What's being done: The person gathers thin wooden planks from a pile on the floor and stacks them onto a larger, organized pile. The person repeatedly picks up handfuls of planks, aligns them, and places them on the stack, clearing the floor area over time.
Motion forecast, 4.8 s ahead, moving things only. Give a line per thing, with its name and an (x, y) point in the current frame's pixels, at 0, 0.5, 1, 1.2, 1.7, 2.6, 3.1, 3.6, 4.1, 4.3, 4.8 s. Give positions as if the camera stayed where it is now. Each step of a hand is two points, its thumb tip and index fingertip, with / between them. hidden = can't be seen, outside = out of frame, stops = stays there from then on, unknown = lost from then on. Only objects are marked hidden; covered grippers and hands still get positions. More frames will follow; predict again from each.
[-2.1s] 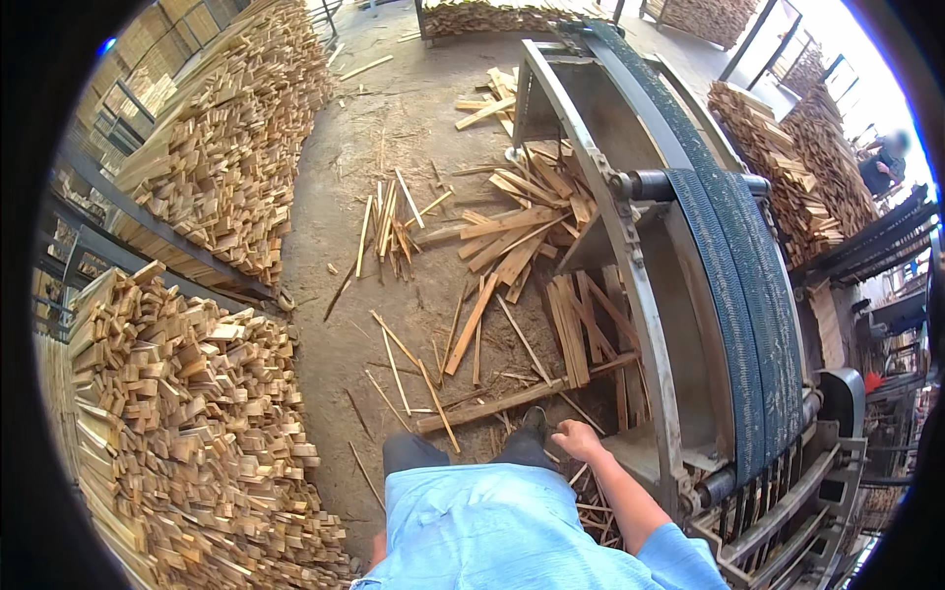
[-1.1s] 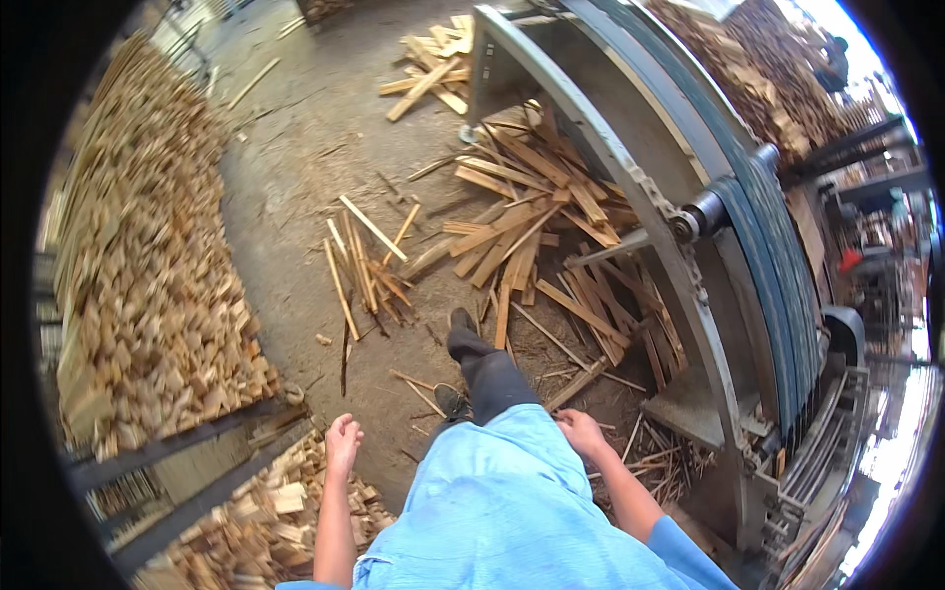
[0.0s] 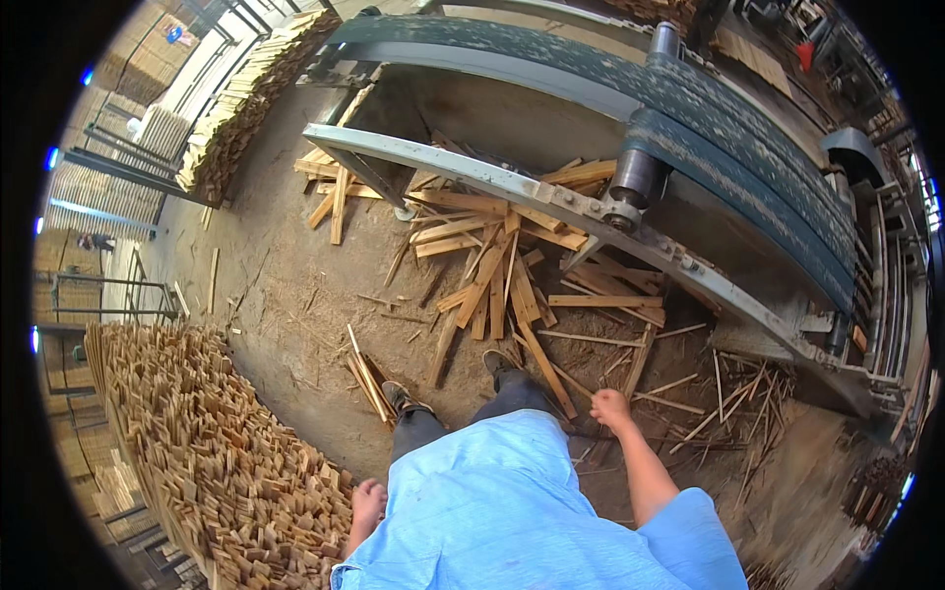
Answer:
bunch of pale wooden planks: hidden hidden (452, 208) (452, 208) (452, 208) (466, 238) (408, 337) (429, 354) stops
left hand: (378, 489)/(377, 482) (408, 486)/(407, 480) (451, 508)/(452, 504) (464, 462)/(466, 461) (486, 229)/(494, 237) (480, 249)/(489, 248) (431, 364)/(428, 363) (452, 384)/(438, 385) (493, 312)/(478, 300) (500, 312)/(485, 307) (484, 331)/(484, 327)
right hand: (589, 396)/(592, 407) (558, 405)/(564, 399) (529, 276)/(545, 254) (532, 226)/(552, 208) (550, 188)/(579, 182) (495, 244)/(508, 246) (438, 357)/(447, 352) (495, 325)/(509, 324) (541, 315)/(545, 305) (524, 313)/(534, 309) (494, 312)/(498, 323)

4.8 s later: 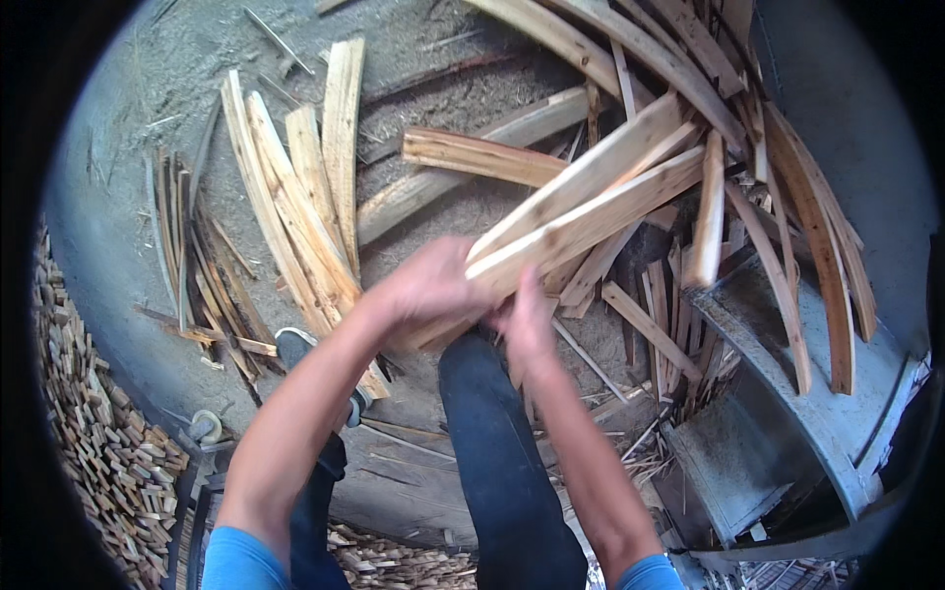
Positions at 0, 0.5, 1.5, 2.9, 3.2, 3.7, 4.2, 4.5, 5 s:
bunch of wide wooden planks: (569, 214) (300, 222) (324, 210) hidden hidden hidden hidden hidden hidden
reddish wooden plank: (495, 159) (495, 159) (495, 159) (371, 202) (373, 125) (373, 125) (373, 125) hidden hidden
bunch of narrow wooden slats: (587, 259) (587, 259) (619, 244) (288, 205) (276, 202) stops
bunch of pale thin strips: hidden hidden hidden hidden (800, 159) (748, 182) (461, 177) (443, 176) (414, 196)
bunch of brown thin strips: hidden hidden hidden hidden hidden outside outside outside (711, 5)
left hand: (495, 305)/(486, 275) (342, 318)/(331, 306) (463, 259)/(471, 201) (371, 354)/(325, 308) (441, 294)/(415, 214) (621, 240)/(603, 256) (547, 374)/(528, 365) (536, 361)/(512, 354) (526, 391)/(499, 382)
right hand: (536, 264)/(503, 261) (432, 307)/(445, 261) (604, 247)/(645, 238) (564, 323)/(597, 299) (738, 125)/(747, 144) (717, 238)/(717, 246) (652, 184)/(663, 186) outside/(710, 15) (686, 28)/(701, 43)

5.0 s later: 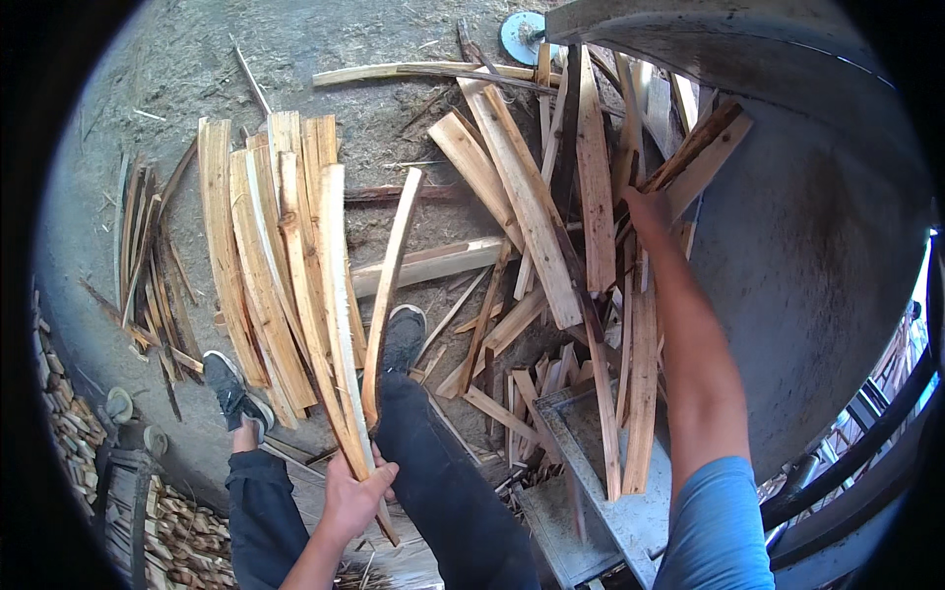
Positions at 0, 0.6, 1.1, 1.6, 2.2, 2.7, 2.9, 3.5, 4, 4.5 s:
bunch of pale thin strips: (343, 324) (324, 277) (191, 275) (94, 291) (127, 288) stops
bunch of brown thin strips: (657, 177) (677, 240) (321, 159) (143, 244) (143, 244) hidden hidden hidden hidden hidden
pair of wide pale planks: (524, 206) (524, 206) (524, 206) (524, 206) (537, 188) (422, 266) (421, 313) (220, 294) (203, 308) (203, 278)
thin tan wooden stick: (524, 155) (524, 155) hidden hidden hidden (443, 217) (439, 235) (267, 245) (338, 171) (430, 217)
left hand: (395, 467)/(378, 457) (385, 436)/(371, 421) (277, 406)/(264, 323) (136, 346)/(113, 322) (460, 321)/(437, 280) (405, 343)/(383, 298) (418, 388)/(396, 322) (235, 446)/(201, 371) (222, 466)/(199, 383) (251, 386)/(233, 341)
right hand: (621, 191)/(629, 206) (661, 260)/(674, 254) (215, 247)/(226, 258) (225, 314)/(254, 260) (500, 283)/(531, 279) (459, 301)/(489, 290) (491, 282)/(511, 285) (517, 256)/(552, 242) (396, 193)/(405, 193) (393, 148)/(411, 166)

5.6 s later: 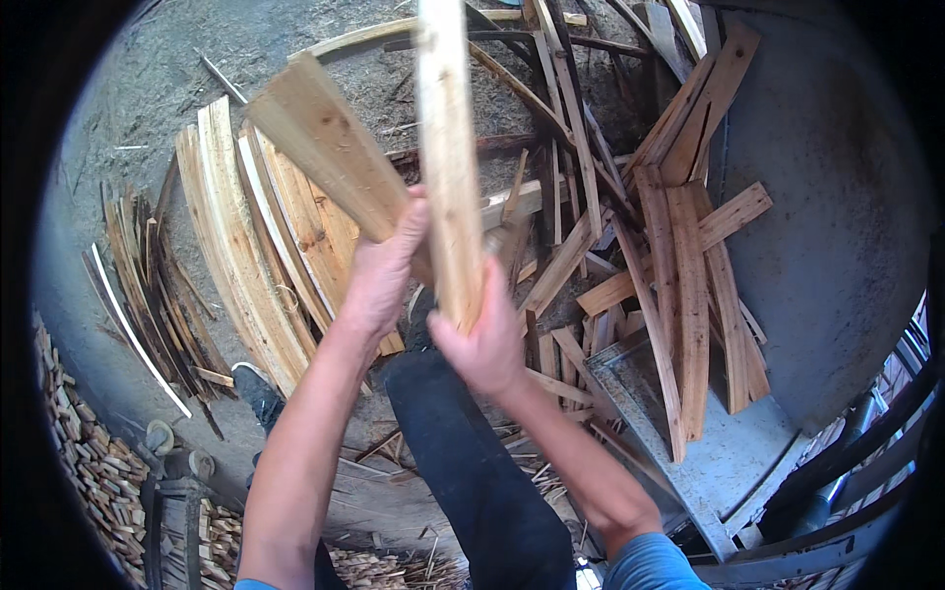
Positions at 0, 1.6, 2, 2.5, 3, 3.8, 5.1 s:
thin tan wooden stick: hidden hidden (419, 170) (433, 167) (540, 118) hidden hidden
wide tan wooden plank: (343, 159) (249, 292) (225, 289) stops
long pale wooden plank: (450, 162) (269, 263) (269, 263) (269, 263) (269, 263) (269, 263) hidden
knotty tan wooden plank: hidden (375, 260) (303, 227) (303, 227) (303, 227) hidden hidden
bunch of mixed thin strips: (576, 133) (576, 133) (576, 133) (527, 136) (570, 175) (80, 388) (141, 307)
flat wooden plank: hidden hidden (686, 297) (686, 297) (686, 297) (686, 297) (586, 212)
left hand: (428, 205)/(422, 193) (271, 297)/(261, 287) (361, 323)/(329, 277) (495, 184)/(455, 172) (594, 183)/(571, 166) (65, 376)/(90, 338) (478, 344)/(463, 313)
right hand: (432, 316)/(480, 254) (366, 238)/(367, 221) (495, 165)/(554, 133) (528, 130)/(541, 142) (589, 156)/(566, 163) (83, 423)/(112, 356) (564, 245)/(589, 238)

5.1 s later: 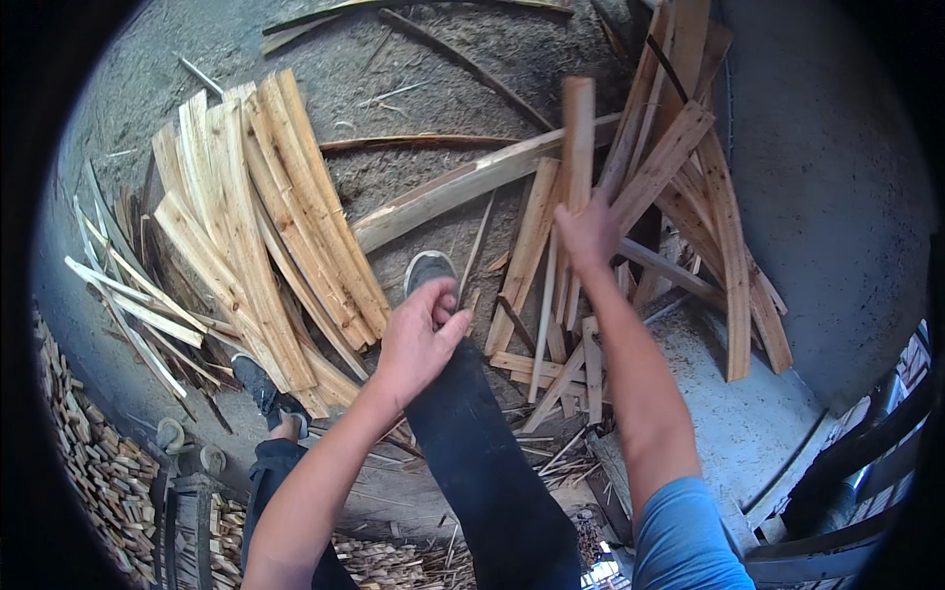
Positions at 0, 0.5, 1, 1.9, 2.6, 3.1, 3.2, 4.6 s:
flat wooden plank: (577, 170) (321, 224) (310, 233) (310, 233) (310, 233) hidden hidden hidden
pair of wooden slats: (524, 258) (524, 258) (524, 258) (531, 297) (497, 258) (221, 314) (235, 280) (240, 276)
pair of flat pale planks: (734, 258) (734, 258) (734, 258) (734, 258) (734, 258) (734, 258) (734, 258) (323, 302)
left hand: (466, 319)/(450, 287) (359, 278)/(334, 253) (311, 340)/(270, 295) (404, 372)/(398, 344) (419, 375)/(388, 315) (272, 337)/(233, 293) (263, 345)/(224, 309) (384, 406)/(342, 342)
right hand: (560, 210)/(587, 202) (436, 229)/(465, 208) (543, 247)/(586, 231) (537, 261)/(573, 255) (492, 284)/(518, 254) (158, 175)/(224, 150) (180, 205)/(256, 163) (455, 271)/(464, 270)

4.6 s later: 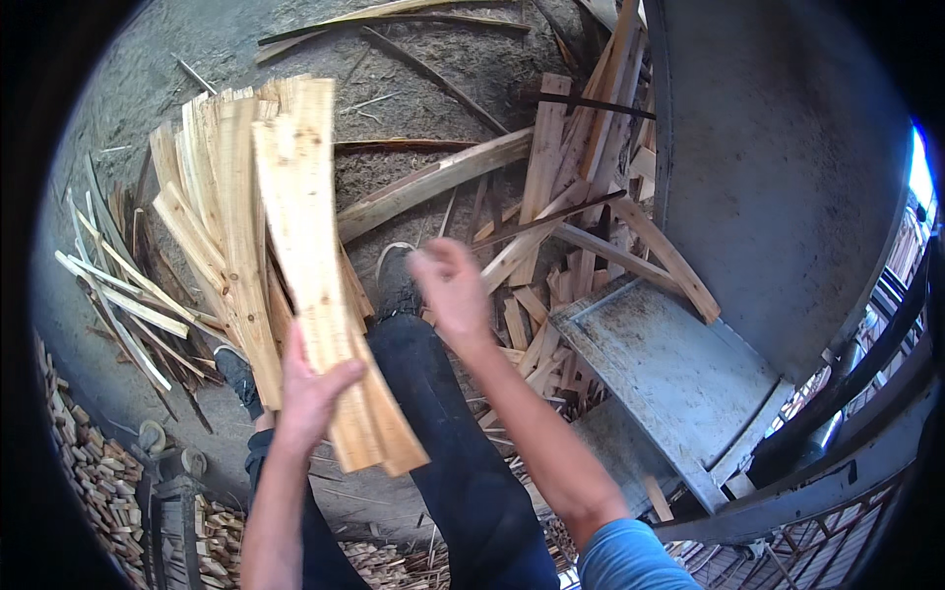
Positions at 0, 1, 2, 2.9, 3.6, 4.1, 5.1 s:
pair of flat pale planks: (317, 273) (224, 198) stops
bunch of knotty planks: (524, 243) (520, 277) (392, 442) (198, 289) (192, 286) (192, 279) hidden
dark thin wooden strip: (549, 218) (526, 214) (366, 147) (503, 115) (401, 23) (323, 31) (105, 323)
long pale wooden strip: (387, 11) (387, 11) (387, 11) (387, 11) (387, 11) (380, 11) (131, 294)
left hand: (368, 366)/(329, 313) (345, 322)/(323, 321) (418, 462)/(394, 394) (225, 302)/(193, 277) (196, 291)/(190, 283) (207, 290)/(191, 285) (281, 390)/(248, 372)
right hand: (429, 252)/(435, 253) (510, 259)/(545, 256) (399, 505)/(392, 491) (517, 138)/(533, 145) (474, 76)/(493, 75) (415, 66)/outside (88, 241)/(105, 235)

